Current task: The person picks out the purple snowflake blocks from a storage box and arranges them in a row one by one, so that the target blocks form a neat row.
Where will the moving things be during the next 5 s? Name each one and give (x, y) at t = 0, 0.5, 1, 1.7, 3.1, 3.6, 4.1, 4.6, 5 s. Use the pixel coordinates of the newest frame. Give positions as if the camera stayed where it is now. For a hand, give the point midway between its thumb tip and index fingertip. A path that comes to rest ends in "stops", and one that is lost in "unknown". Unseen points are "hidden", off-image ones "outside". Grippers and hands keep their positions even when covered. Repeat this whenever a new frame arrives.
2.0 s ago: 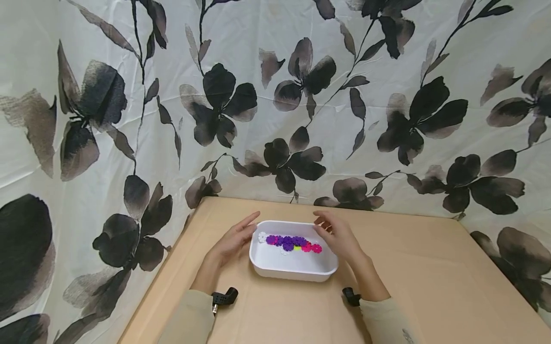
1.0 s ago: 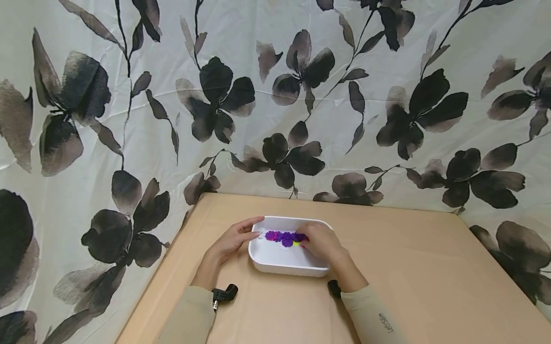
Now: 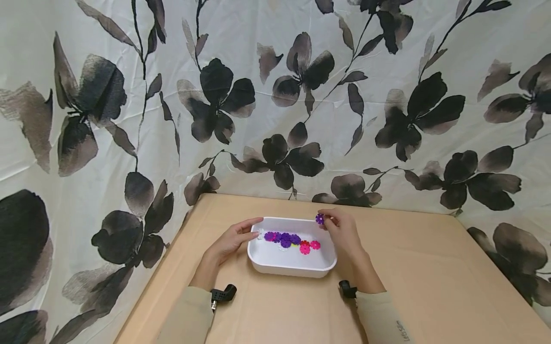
purple snowflake block: (320, 219) (344, 221) (346, 241) (343, 252) hidden (342, 253) stops
right hand: (321, 216) (346, 217) (345, 239) (342, 250) (295, 234) (289, 244) (291, 245) (291, 247) (293, 238)

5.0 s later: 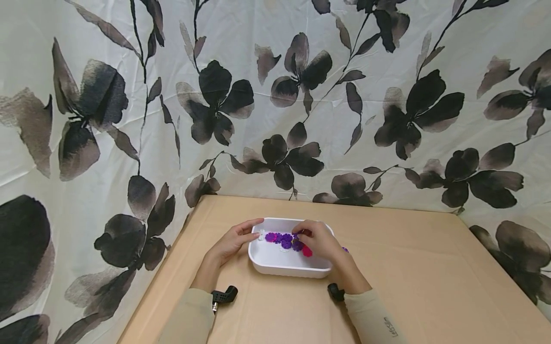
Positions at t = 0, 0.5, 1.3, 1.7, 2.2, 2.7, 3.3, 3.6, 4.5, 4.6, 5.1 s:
purple snowflake block: (297, 237) (313, 223) (350, 232) (353, 247) (354, 250) stops
right hand: (295, 237) (312, 225) (350, 234) (353, 248) (353, 251) (345, 229) (316, 217) (304, 226) (295, 249) stops

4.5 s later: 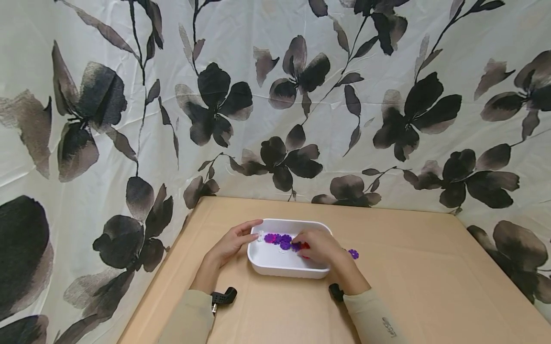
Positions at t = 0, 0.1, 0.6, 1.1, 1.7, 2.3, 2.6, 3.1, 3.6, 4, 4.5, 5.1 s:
purple snowflake block: (295, 247) (295, 247) (294, 247) (293, 247) (302, 226) (333, 220) (348, 227) (362, 244) (364, 252) stops
right hand: (293, 250) (293, 250) (291, 250) (291, 248) (302, 226) (333, 219) (349, 226) (363, 244) (364, 254) (364, 254) (353, 235) (313, 221)

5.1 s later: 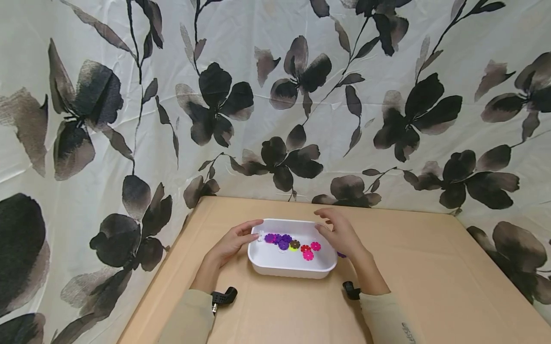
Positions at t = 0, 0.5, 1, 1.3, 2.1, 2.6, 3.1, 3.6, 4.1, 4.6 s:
purple snowflake block: (287, 239) (287, 239) (287, 239) (287, 241) (289, 243) (292, 244) (294, 245) (295, 245) (298, 241) (311, 227)
right hand: (314, 221) (288, 234) (283, 242) (283, 245) (285, 247) (288, 248) (290, 250) (290, 249) (292, 247) (306, 230)

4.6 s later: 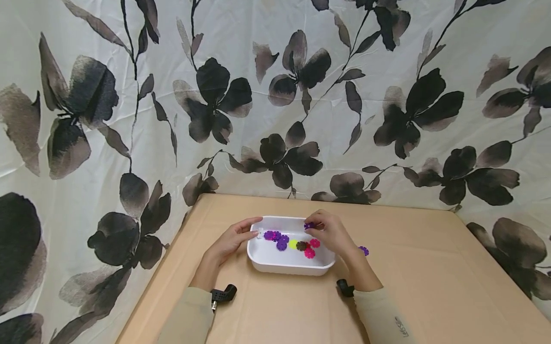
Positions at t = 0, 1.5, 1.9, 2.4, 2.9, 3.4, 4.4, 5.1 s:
purple snowflake block: (309, 226) (375, 249) (376, 249) (376, 251) (373, 251) stops
right hand: (304, 229) (373, 254) (371, 254) (374, 255) (370, 256) (371, 257) (370, 253) (313, 223)

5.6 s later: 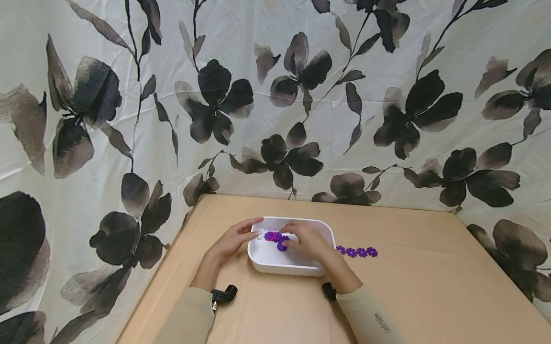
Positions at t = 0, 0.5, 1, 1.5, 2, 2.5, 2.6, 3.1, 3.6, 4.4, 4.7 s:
purple snowflake block: (282, 247) (283, 247) (286, 246) (288, 244) (302, 232) (350, 220) (355, 220) (379, 235) (383, 249) stops
right hand: (280, 239) (278, 251) (281, 250) (283, 248) (299, 232) (350, 216) (356, 218) (378, 236) (382, 252) (382, 250) (366, 232)

